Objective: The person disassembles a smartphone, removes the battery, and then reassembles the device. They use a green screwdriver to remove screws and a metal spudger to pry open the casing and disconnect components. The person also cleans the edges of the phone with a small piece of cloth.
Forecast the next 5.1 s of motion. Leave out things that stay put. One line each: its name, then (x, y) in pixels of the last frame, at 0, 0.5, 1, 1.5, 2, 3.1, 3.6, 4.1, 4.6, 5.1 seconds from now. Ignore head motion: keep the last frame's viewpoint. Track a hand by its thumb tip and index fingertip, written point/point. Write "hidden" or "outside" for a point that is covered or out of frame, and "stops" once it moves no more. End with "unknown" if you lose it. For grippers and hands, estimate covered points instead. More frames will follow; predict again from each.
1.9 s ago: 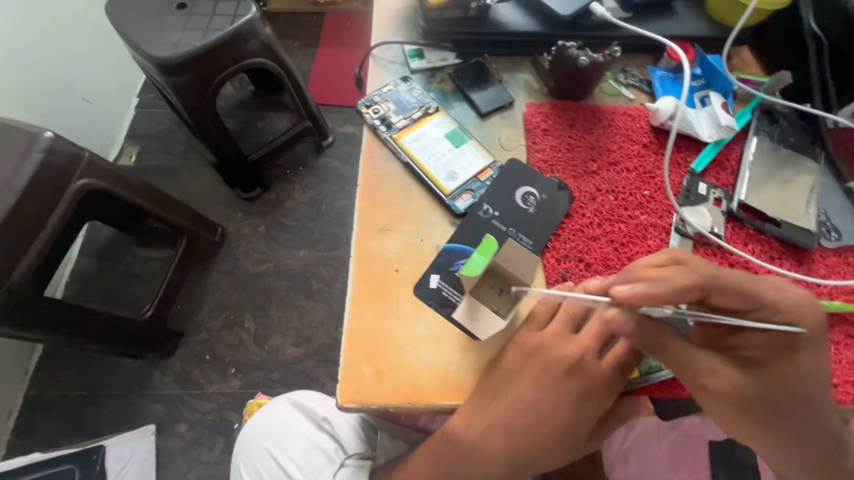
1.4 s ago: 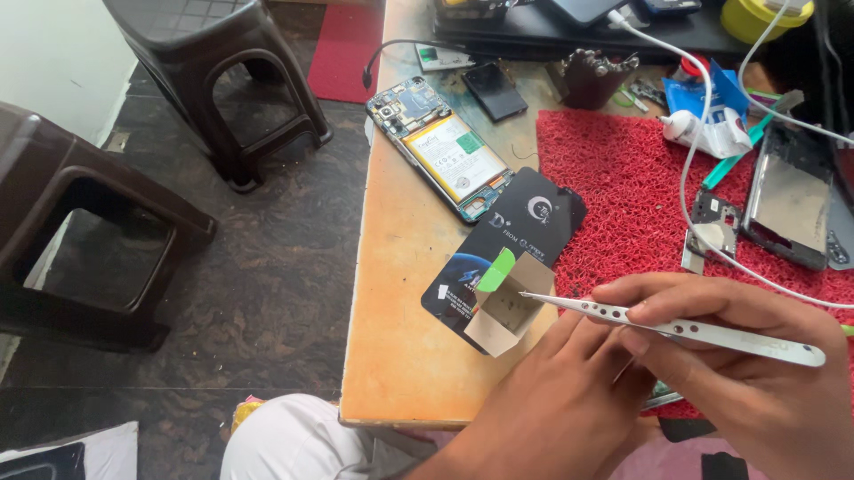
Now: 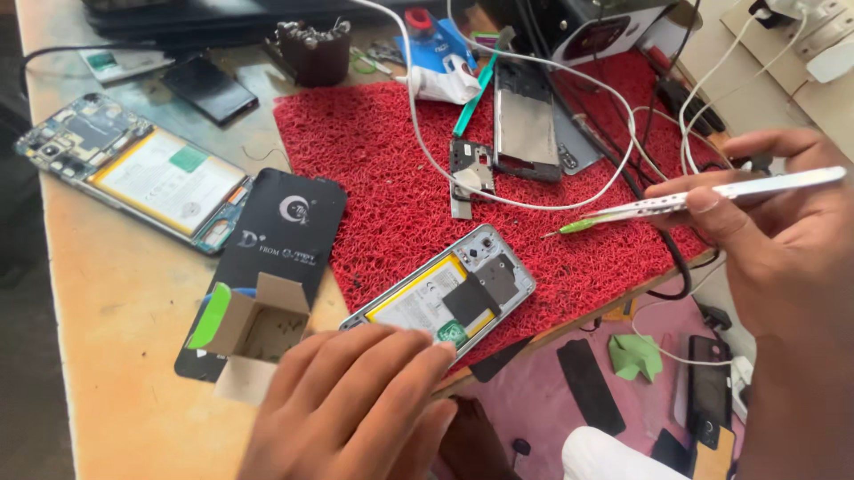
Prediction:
metal tweezers: (701, 199) (645, 218) (586, 259) (578, 264) stops
green screwdriver: (579, 225) (579, 225) (579, 225) (579, 225) (595, 215) (568, 263) (560, 268) (546, 272) stops
left hand: (443, 400)/(434, 352) (471, 372)/(451, 309) (474, 385)/(461, 311) (468, 373)/(447, 296) (471, 368)/(448, 293) (468, 368)/(448, 298) (468, 366)/(447, 297) (463, 370)/(444, 298) (466, 369)/(443, 296) (470, 370)/(446, 300)
right hand: (705, 183)/(743, 151) (610, 225)/(621, 169) (600, 270)/(597, 252) (645, 247)/(635, 225) (605, 189)/(642, 156) (604, 257)/(607, 241) (557, 271)/(625, 281) (551, 288)/(572, 267) (541, 299)/(548, 256) (566, 284)/(544, 256)

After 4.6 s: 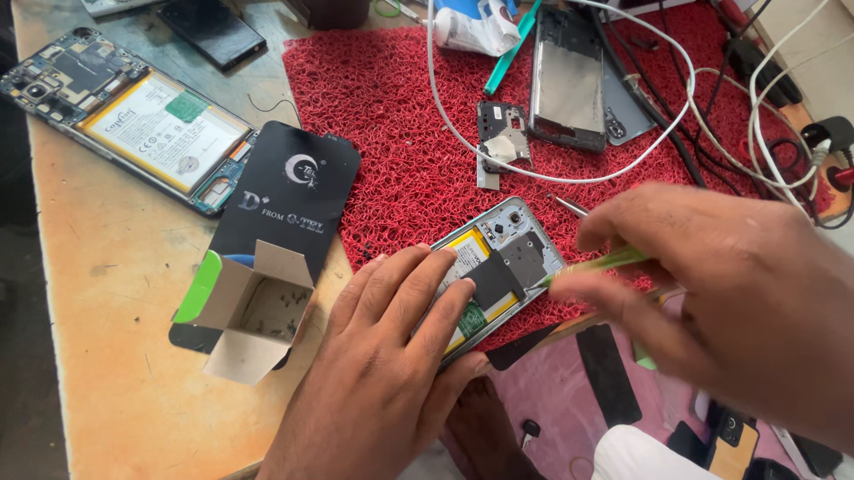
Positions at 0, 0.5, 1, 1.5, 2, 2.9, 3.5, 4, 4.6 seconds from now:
green screwdriver: (600, 264) (598, 267) (612, 260) (681, 220) (624, 293) hidden hidden hidden hidden
small open cardboard box with green flap: (259, 308) (259, 308) (259, 308) (259, 308) (259, 308) (259, 308) (259, 308) (146, 335) (106, 293)
left hand: (480, 365)/(456, 283) (485, 367)/(459, 287) (484, 368)/(457, 288) (484, 365)/(454, 274) (486, 352)/(493, 300) (279, 351)/(260, 285) (259, 354)/(120, 252) (105, 306)/outside (87, 272)/outside
right hand: (571, 292)/(581, 242) (603, 276)/(579, 243) (587, 289)/(590, 240) (683, 222)/(676, 195) (639, 295)/(634, 262) (451, 426)/(440, 388) (453, 420)/(443, 383) (444, 400)/(438, 376) (448, 408)/(438, 375)

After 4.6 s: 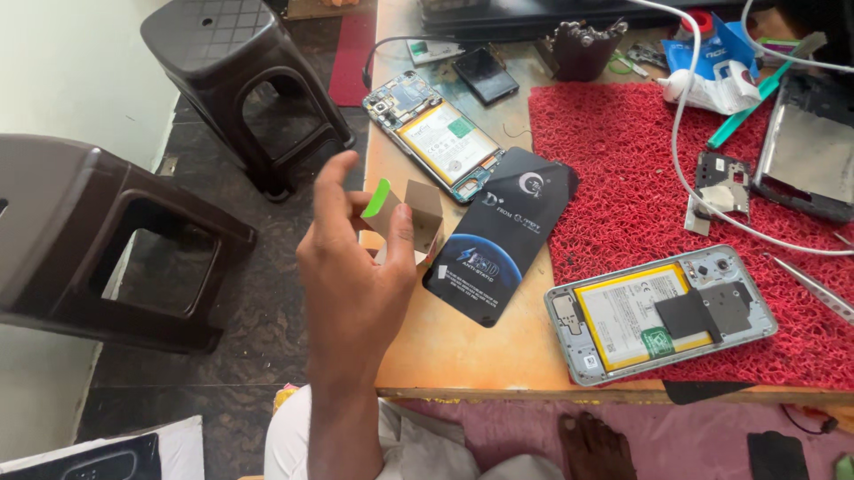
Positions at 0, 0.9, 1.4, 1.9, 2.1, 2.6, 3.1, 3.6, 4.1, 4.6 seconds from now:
metal tweezers: (821, 292) (821, 292) (843, 302) (848, 307) outside stops
left hand: (403, 209)/(351, 151) (592, 395)/(601, 258) (587, 385)/(600, 245) (618, 387)/(626, 257) (623, 402)/(630, 275) outside outside outside/(662, 479) outside/(709, 450) outside
right hand: (568, 445)/(565, 408) outside (837, 329)/outside (830, 325)/(851, 290) outside (616, 419)/(609, 412) (576, 429)/(556, 428) outside outside outside

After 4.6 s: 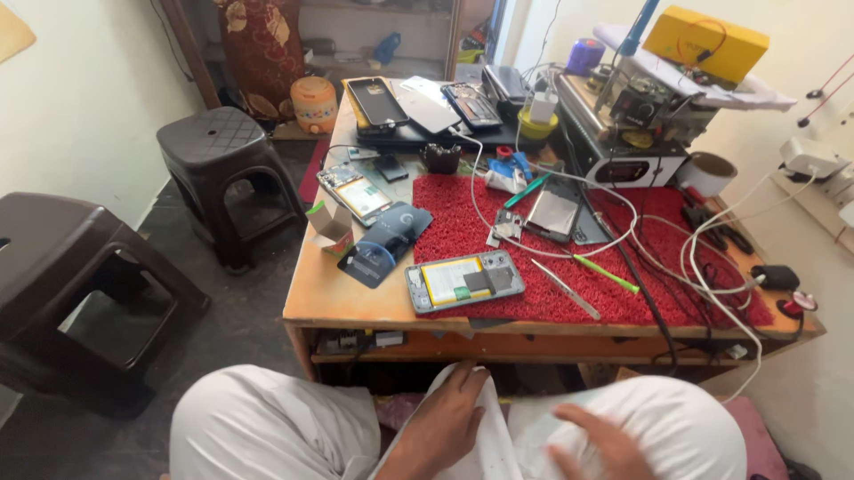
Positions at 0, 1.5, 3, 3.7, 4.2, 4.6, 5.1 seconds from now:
light blue smartphone with back removed: (464, 281) (475, 277) (487, 256) (487, 263) (485, 262) stops
thin flat metal pry blade: (494, 239) (502, 209) (537, 238) stops
left hand: (478, 418)/(484, 375) (481, 305)/(468, 236) (524, 265)/(468, 213) (527, 268)/(467, 217) (524, 269)/(459, 216) (523, 268)/(457, 215) (517, 267)/(453, 211)
right hand: (554, 449)/(560, 410) (486, 221)/(489, 213) (540, 242)/(541, 235) (533, 244)/(536, 240) stops

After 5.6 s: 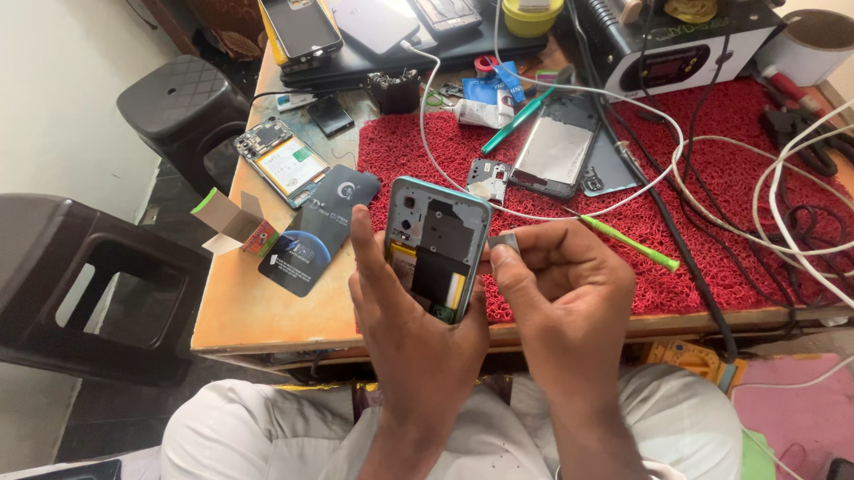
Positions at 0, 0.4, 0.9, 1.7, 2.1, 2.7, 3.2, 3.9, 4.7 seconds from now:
light blue smartphone with back removed: (431, 264) (428, 265) (432, 270) (449, 277) (446, 312) (380, 272) (389, 276) (394, 262) (389, 302)
thin flat metal pry blade: (503, 244) (499, 253) (504, 260) (518, 274) (484, 278) (489, 225) hidden hidden hidden
small SIM card tray: hidden hidden hidden hidden hidden hidden (425, 256) (443, 249) (402, 197)
left hand: (472, 282)/(350, 212) (471, 285)/(349, 208) (475, 291)/(353, 210) (488, 307)/(369, 195) (493, 325)/(422, 216) (430, 291)/(312, 216) (416, 306)/(332, 224) (423, 293)/(339, 210) (415, 306)/(368, 230)
right hand: (503, 251)/(506, 248) (501, 261)/(503, 255) (503, 268)/(507, 260) (529, 266)/(518, 248) (493, 267)/(484, 263) (498, 214)/(508, 204) (451, 248)/(453, 230) (472, 240)/(457, 226) (461, 238)/(445, 195)

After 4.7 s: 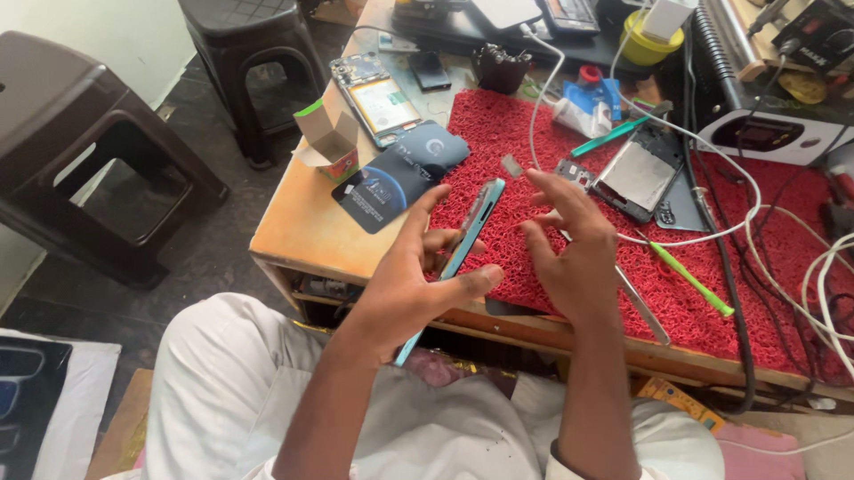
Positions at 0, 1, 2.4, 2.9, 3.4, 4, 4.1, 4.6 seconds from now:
light blue smartphone with back removed: (454, 264) (440, 276) (493, 311) (502, 314) (501, 302) (502, 300) (508, 298) (502, 295)
thin flat metal pry blade: hidden (555, 224) (562, 303) (563, 301) (563, 313) (575, 316) (582, 318) (569, 303)
small SIM card tray: (511, 165) (519, 148) stops
left hand: (493, 273)/(442, 190) (396, 223)/(474, 220) (496, 314)/(473, 217) (510, 329)/(470, 214) (528, 342)/(475, 218) (543, 354)/(468, 215) (542, 357)/(472, 215) (534, 335)/(477, 213)
right hand: (530, 225)/(532, 179) (553, 233)/(571, 228) (558, 313)/(579, 287) (555, 309)/(588, 287) (555, 328)/(588, 317) (576, 324)/(603, 311) (580, 330)/(609, 313) (566, 315)/(593, 298)

